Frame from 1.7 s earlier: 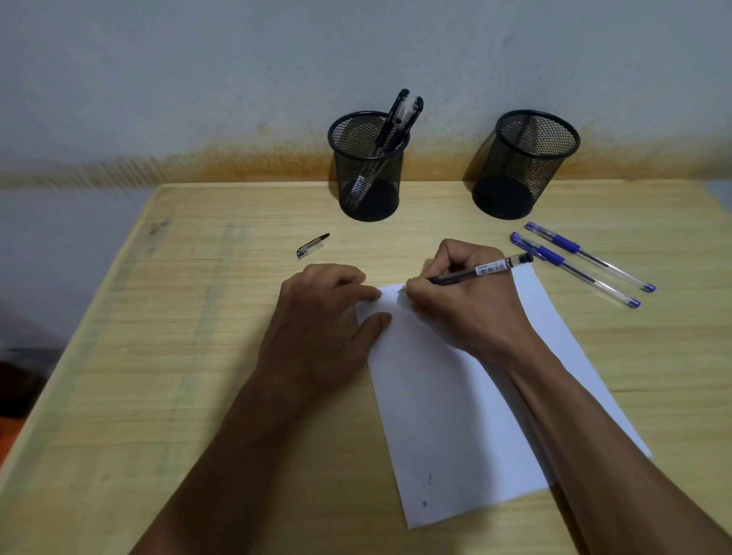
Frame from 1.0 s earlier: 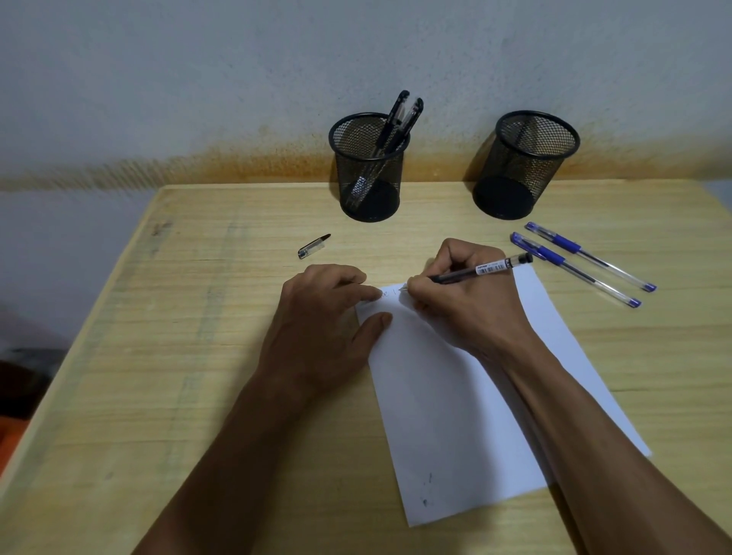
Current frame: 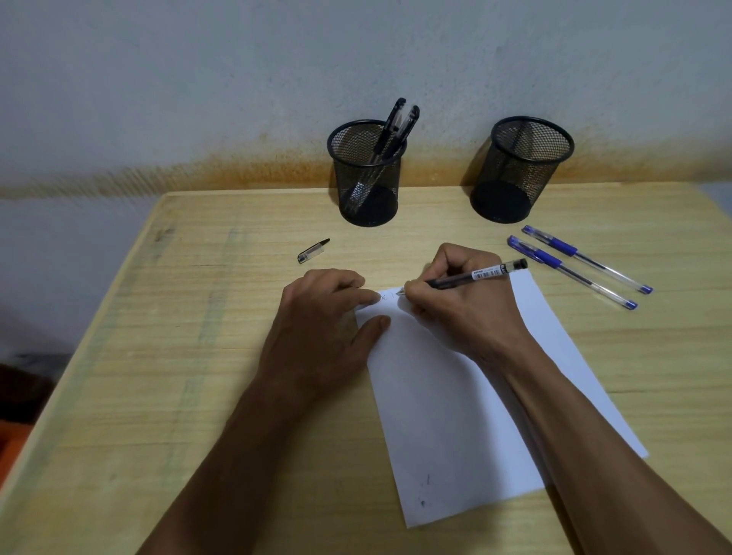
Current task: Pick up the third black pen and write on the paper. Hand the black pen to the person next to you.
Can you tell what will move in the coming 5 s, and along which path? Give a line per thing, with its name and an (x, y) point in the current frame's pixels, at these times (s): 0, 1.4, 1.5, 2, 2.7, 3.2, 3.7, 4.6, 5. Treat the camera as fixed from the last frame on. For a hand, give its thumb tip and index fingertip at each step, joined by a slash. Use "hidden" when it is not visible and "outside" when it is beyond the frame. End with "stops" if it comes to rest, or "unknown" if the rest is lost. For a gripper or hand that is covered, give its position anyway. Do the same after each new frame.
black pen: (465, 278) (592, 276) (597, 283) (576, 291) outside hidden outside hidden hidden
clear and black pen cap: (313, 251) (447, 317) (457, 324) (469, 335) (603, 294) outside hidden hidden hidden
left hand: (383, 319)/(375, 300) (415, 323)/(447, 323) (424, 330)/(457, 330) (447, 330)/(486, 337) (583, 297)/(607, 286) outside outside outside outside
right hand: (411, 290)/(424, 294) (530, 279)/(548, 272) (530, 290)/(548, 283) (511, 295)/(525, 293) (715, 243)/(685, 284) unknown

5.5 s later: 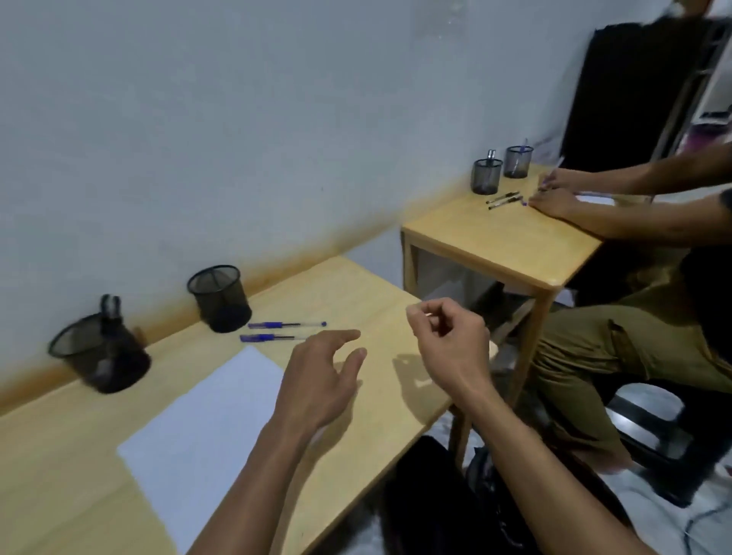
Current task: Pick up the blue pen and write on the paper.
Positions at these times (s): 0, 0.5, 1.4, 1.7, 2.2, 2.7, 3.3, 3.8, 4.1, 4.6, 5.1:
blue pen: (278, 338) (270, 335) (220, 323) (235, 286) (217, 352) (194, 365) (190, 376) (189, 382) (191, 382) (193, 381) (195, 377)
clear and blue pen cap: (249, 339) (249, 339) (191, 359) (120, 402) (74, 447) (88, 461) (76, 464) stops
left hand: (361, 350)/(359, 333) (219, 378)/(217, 363) (194, 358)/(197, 350) (125, 406)/(119, 441) (75, 447)/(81, 459) (108, 430)/(107, 438) (121, 453)/(47, 453) (122, 450)/(54, 447) stops
right hand: (414, 308)/(411, 316) (276, 332)/(274, 330) (207, 317)/(208, 326) (228, 277)/(225, 293) (185, 384)/(183, 381) (156, 411)/(159, 398) (156, 419)/(162, 408) (152, 419)/(161, 415) (155, 419)/(162, 415) (158, 417)/(166, 412) (161, 416)/(169, 411)

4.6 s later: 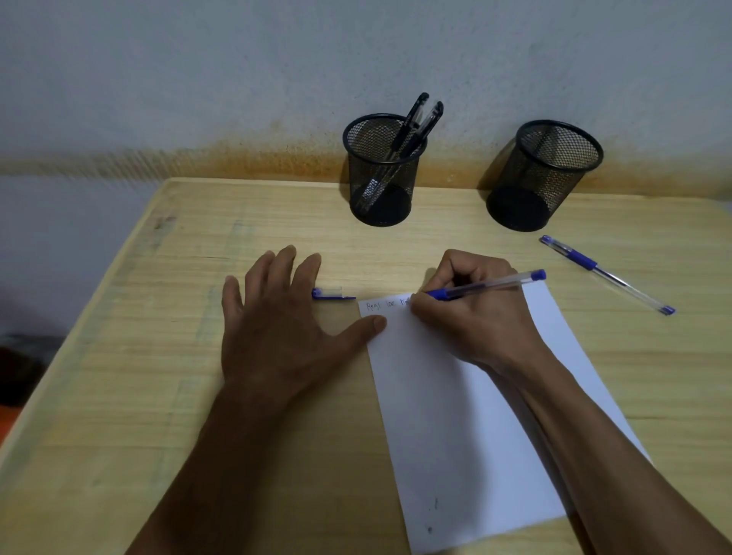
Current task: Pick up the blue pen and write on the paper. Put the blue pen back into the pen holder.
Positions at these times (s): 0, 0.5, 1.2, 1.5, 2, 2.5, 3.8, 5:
blue pen: (480, 286) (487, 285) (491, 285) (491, 284) (495, 285) (522, 271) (674, 391) (617, 273)
clear and blue pen cap: (332, 294) (332, 294) (332, 294) (332, 294) (332, 294) (332, 294) (528, 382) (591, 247)
left hand: (380, 315)/(315, 251) (380, 315)/(315, 252) (378, 315)/(315, 252) (380, 316)/(315, 251) (379, 316)/(314, 250) (339, 298)/(319, 266) (509, 378)/(529, 373) (593, 250)/(593, 258)
right hand: (417, 297)/(431, 302) (421, 299)/(435, 303) (426, 299)/(438, 303) (426, 299)/(440, 303) (431, 299)/(448, 302) (448, 276)/(459, 277) (627, 390)/(637, 406) (599, 252)/(601, 235)

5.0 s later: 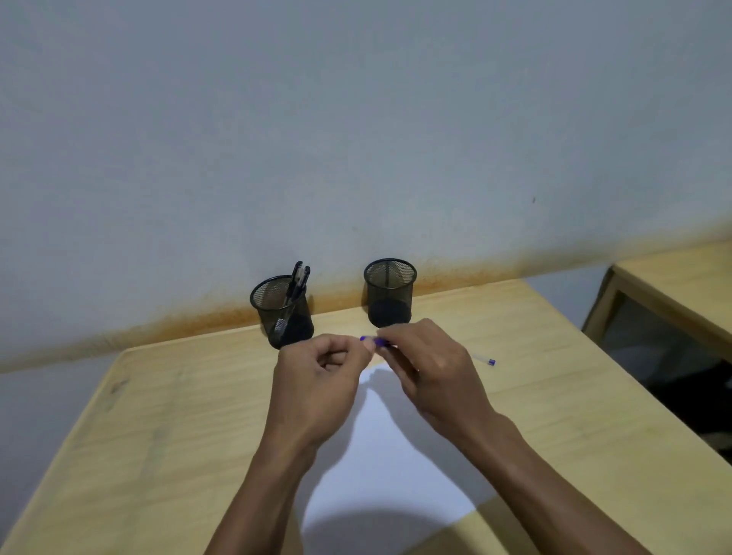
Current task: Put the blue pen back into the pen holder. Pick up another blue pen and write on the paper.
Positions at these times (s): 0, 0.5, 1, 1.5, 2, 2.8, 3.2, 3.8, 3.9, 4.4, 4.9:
blue pen: (403, 349) (413, 254) (400, 279) stops
clear and blue pen cap: (369, 340) (436, 232) (417, 259) stops
blue pen: (472, 356) (472, 356) (472, 356) (444, 344) (418, 361) (356, 367) (371, 338) (384, 358) (382, 360) (386, 368) (393, 373)
clear and blue pen cap: (415, 333) (415, 333) (415, 333) (416, 334) (380, 349) (315, 399) (292, 392) (266, 386) (273, 385) (279, 379) (274, 376)
left hand: (366, 342)/(368, 346) (409, 281)/(362, 263) (412, 280)/(376, 269) (412, 285)/(357, 266) (376, 360)/(380, 336) (313, 398)/(317, 422) (274, 399)/(265, 433) (253, 392)/(256, 406) (257, 389)/(260, 405) (263, 374)/(262, 384) (296, 410)/(282, 375)
right hand: (385, 340)/(385, 330) (433, 228)/(433, 237) (414, 257)/(416, 264) (441, 330)/(442, 332) (408, 357)/(408, 361) (331, 376)/(329, 377) (351, 339)/(349, 344) (348, 368)/(354, 365) (347, 374)/(355, 368) (349, 381)/(357, 378) (354, 386)/(359, 384)

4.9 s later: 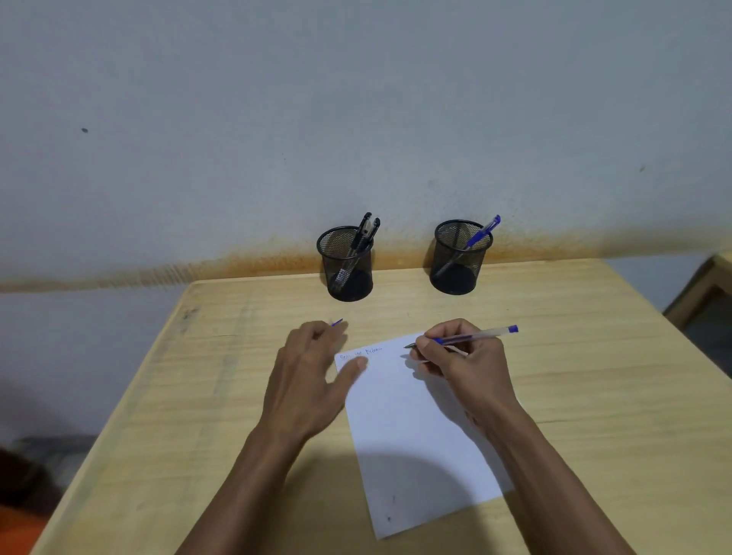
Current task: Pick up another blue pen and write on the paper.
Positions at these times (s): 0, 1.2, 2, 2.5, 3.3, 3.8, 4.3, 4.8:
blue pen: (462, 338) (433, 330) (435, 332) (436, 330) (439, 332) (442, 331) (472, 320) (500, 337)
left hand: (360, 360)/(347, 324) (375, 386)/(366, 360) (375, 385)/(366, 359) (375, 384)/(366, 358) (375, 384)/(366, 358) (375, 384)/(366, 357) (375, 384)/(365, 357) (324, 330)/(326, 329)
right hand: (420, 345)/(425, 343) (398, 352)/(412, 349) (399, 349)/(412, 347) (400, 348)/(415, 347) (405, 347)/(419, 347) (406, 345)/(419, 346) (433, 317)/(448, 320) (451, 335)/(455, 329)

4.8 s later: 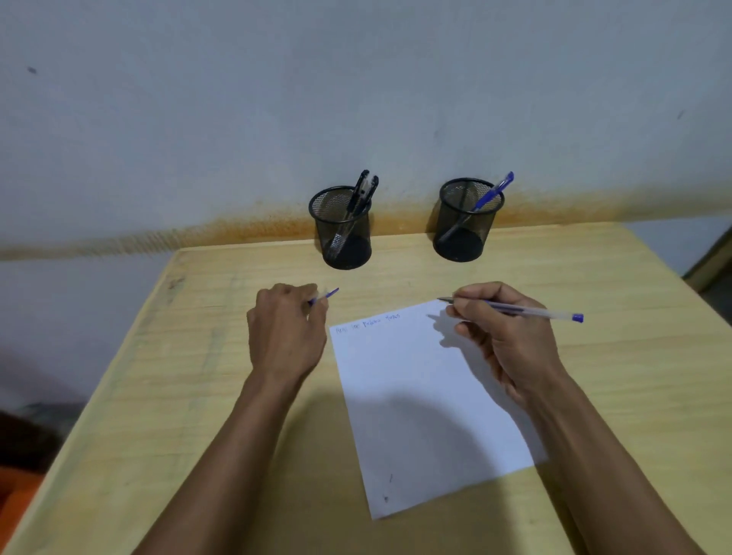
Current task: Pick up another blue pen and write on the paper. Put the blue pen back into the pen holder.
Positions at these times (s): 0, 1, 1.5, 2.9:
blue pen: (511, 308) (488, 336) (490, 331) (511, 187)
clear and blue pen cap: (325, 295) (393, 352) (415, 357) (545, 162)
left hand: (318, 299)/(320, 299) (381, 357)/(384, 350) (411, 357)/(420, 365) (493, 204)/(452, 184)
right hand: (455, 306)/(460, 298) (435, 337)/(447, 345) (445, 332)/(448, 342) (538, 154)/(537, 169)

